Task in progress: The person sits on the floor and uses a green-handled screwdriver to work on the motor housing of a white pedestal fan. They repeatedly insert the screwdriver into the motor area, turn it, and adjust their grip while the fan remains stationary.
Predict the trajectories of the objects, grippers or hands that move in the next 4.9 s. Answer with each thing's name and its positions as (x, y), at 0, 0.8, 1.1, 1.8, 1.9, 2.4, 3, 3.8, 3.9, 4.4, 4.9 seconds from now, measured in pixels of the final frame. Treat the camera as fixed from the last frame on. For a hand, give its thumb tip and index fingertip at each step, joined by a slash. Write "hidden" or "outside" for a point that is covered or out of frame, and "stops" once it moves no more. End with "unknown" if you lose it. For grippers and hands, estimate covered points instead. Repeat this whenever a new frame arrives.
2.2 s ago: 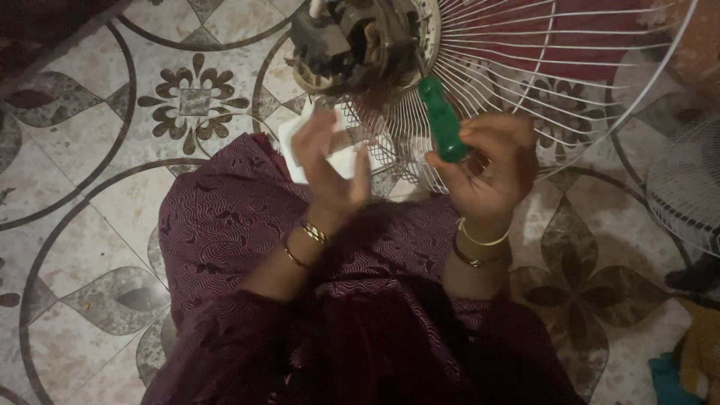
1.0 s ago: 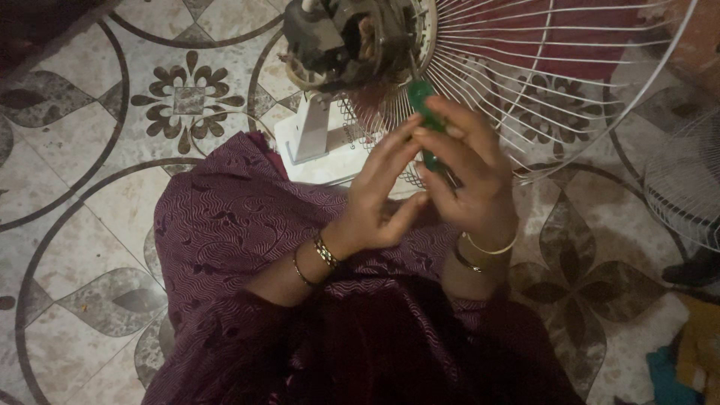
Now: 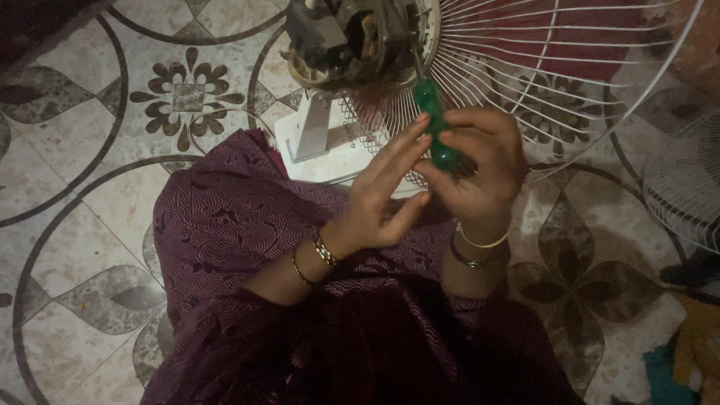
green-handled screwdriver: (433, 110) (426, 109) (429, 113) (418, 119) (416, 118) (415, 119) (420, 133) (458, 115) (466, 115) (460, 118) (499, 174)
left hand: (428, 192)/(425, 137) (422, 187)/(421, 136) (420, 188)/(422, 138) (408, 175)/(419, 132) (400, 170)/(414, 129) (408, 176)/(412, 139) (413, 185)/(416, 162) (438, 205)/(448, 170) (436, 202)/(446, 167) (436, 202)/(436, 155) (436, 202)/(448, 171)
right hand: (408, 161)/(448, 131) (433, 157)/(437, 136) (412, 158)/(447, 133) (404, 178)/(427, 138) (405, 182)/(410, 147) (393, 185)/(418, 142) (403, 188)/(437, 169) (457, 146)/(491, 130) (462, 149)/(509, 118) (440, 139)/(475, 120) (518, 209)/(516, 177)

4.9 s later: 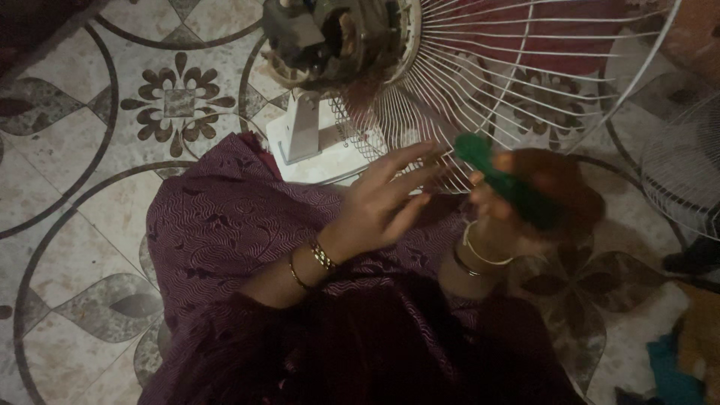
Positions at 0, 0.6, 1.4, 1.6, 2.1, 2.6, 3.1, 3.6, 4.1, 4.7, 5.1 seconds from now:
green-handled screwdriver: (489, 168) (448, 121) (413, 132) (424, 131) (399, 136) (384, 143) (359, 97) (392, 123) (371, 106) (376, 114) (368, 120)
left hand: (428, 197)/(438, 165) (418, 178)/(424, 156) (421, 182)/(412, 130) (414, 181)/(405, 136) (383, 141)/(404, 130) (367, 119)/(386, 114) (357, 117)/(344, 82) (386, 123)/(375, 93) (383, 122)/(369, 70) (364, 119)/(371, 76) (385, 125)/(373, 76)
right hand: (509, 203)/(506, 170) (437, 136)/(471, 107) (412, 183)/(423, 140) (407, 172)/(443, 139) (388, 163)/(409, 118) (355, 156)/(382, 130) (321, 103)/(356, 57) (359, 150)/(400, 104) (349, 141)/(358, 64) (339, 137)/(375, 85) (343, 140)/(356, 86)

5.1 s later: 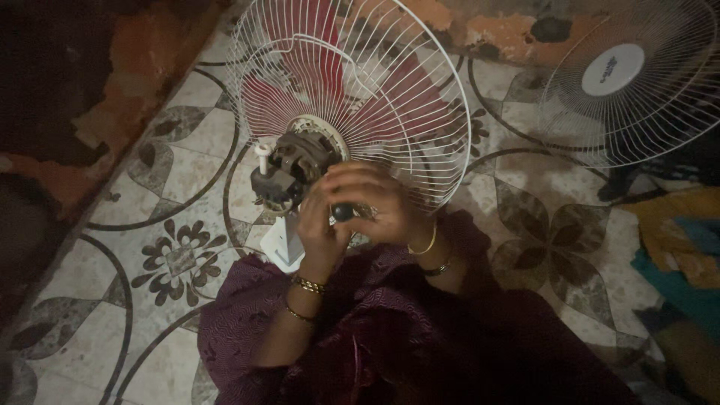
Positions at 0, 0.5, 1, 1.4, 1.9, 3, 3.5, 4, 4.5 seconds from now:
green-handled screwdriver: (342, 210) (344, 210) (350, 211) (349, 211) (355, 214) (340, 206) (351, 207) (344, 206) (345, 190)
left hand: (354, 208)/(333, 182) (340, 212)/(333, 186) (350, 211)/(341, 188) (342, 207)/(335, 195) (347, 213)/(338, 198) (339, 208)/(332, 192) (345, 207)/(337, 193) (342, 207)/(334, 187) (344, 197)/(330, 180)
right hand: (333, 230)/(327, 197) (329, 226)/(332, 196) (339, 230)/(327, 197) (340, 236)/(327, 201) (344, 243)/(326, 206) (335, 235)/(334, 192) (334, 229)/(338, 197) (333, 223)/(335, 194) (331, 205)/(340, 177)

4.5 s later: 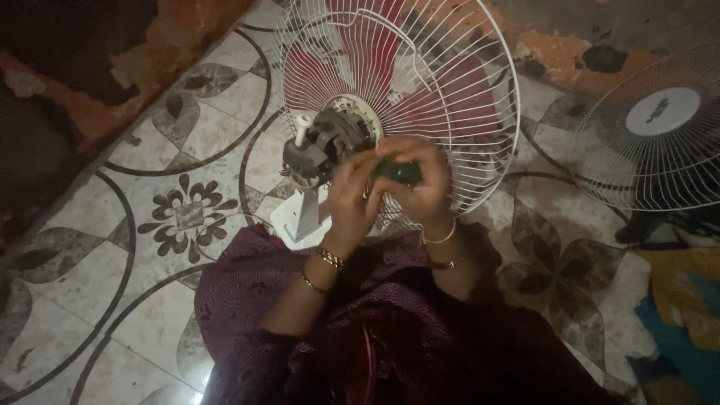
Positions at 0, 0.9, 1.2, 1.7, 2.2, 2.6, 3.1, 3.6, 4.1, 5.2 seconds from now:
green-handled screwdriver: (391, 170) (399, 154) (407, 147) (455, 166) (393, 147) (376, 163) (375, 192) (379, 169) (371, 196) (369, 166)
left hand: (386, 178)/(377, 158) (315, 180)/(316, 174) (325, 183)/(327, 178) (308, 179)/(299, 169) (311, 180)/(303, 167) (307, 177)/(297, 166) (308, 178)/(299, 165) (309, 179)/(299, 166) (307, 179)/(298, 168) (372, 179)/(355, 154)
right hand: (377, 182)/(393, 156) (408, 152)/(422, 117) (382, 149)/(389, 140) (453, 166)/(455, 143) (372, 141)/(438, 107) (360, 171)/(387, 145) (356, 196)/(392, 185) (370, 172)/(375, 155) (349, 192)/(370, 182) (380, 175)/(386, 159)

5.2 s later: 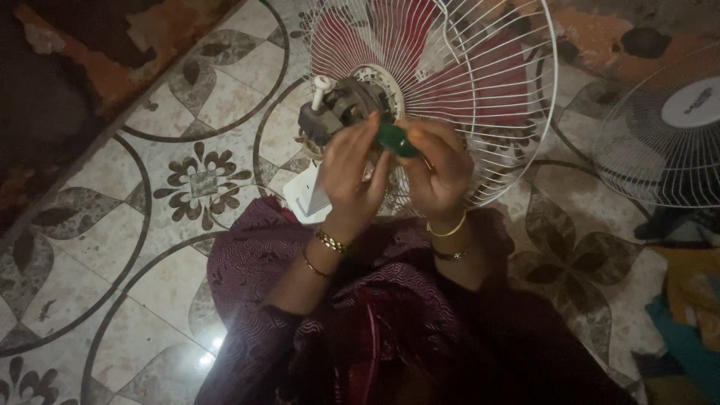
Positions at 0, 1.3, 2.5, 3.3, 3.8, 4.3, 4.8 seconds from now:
green-handled screwdriver: (390, 136) (398, 148) (391, 162) (394, 164) (400, 164) (402, 160) (407, 102)
left hand: (391, 150)/(377, 122) (414, 190)/(382, 143) (378, 160)/(378, 139) (382, 163)/(375, 145) (385, 168)/(382, 147) (377, 164)/(369, 153) (341, 143)/(302, 125)
right hand: (401, 146)/(409, 129) (409, 164)/(418, 142) (392, 178)/(397, 151) (381, 185)/(394, 149) (382, 181)/(399, 146) (395, 177)/(410, 150) (380, 113)/(395, 97)

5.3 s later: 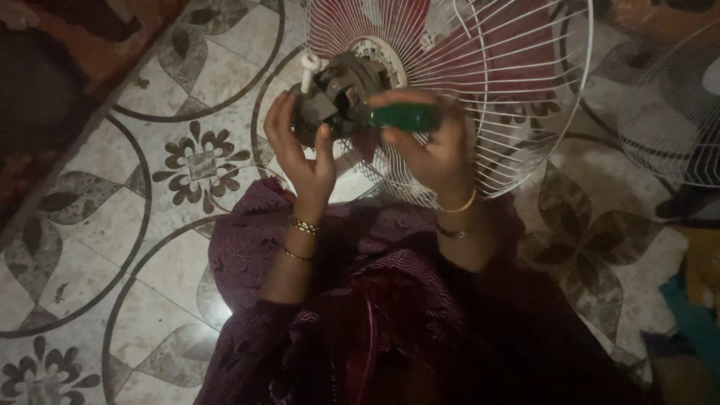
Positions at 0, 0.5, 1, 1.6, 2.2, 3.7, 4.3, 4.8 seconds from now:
green-handled screwdriver: (391, 116) (444, 118) (453, 124) (443, 131) (439, 140) (431, 124) (368, 77) (421, 75)
left hand: (325, 124)/(291, 95) (331, 121)/(308, 91) (334, 122)/(310, 91) (331, 121)/(310, 91) (330, 118)/(307, 89) (315, 126)/(297, 90) (308, 126)/(294, 97) (306, 146)/(288, 135)
right hand: (380, 125)/(383, 97) (443, 129)/(458, 97) (445, 135)/(461, 107) (432, 144)/(451, 114) (427, 153)/(451, 123) (426, 129)/(478, 94) (362, 72)/(369, 22) (429, 80)/(457, 46)

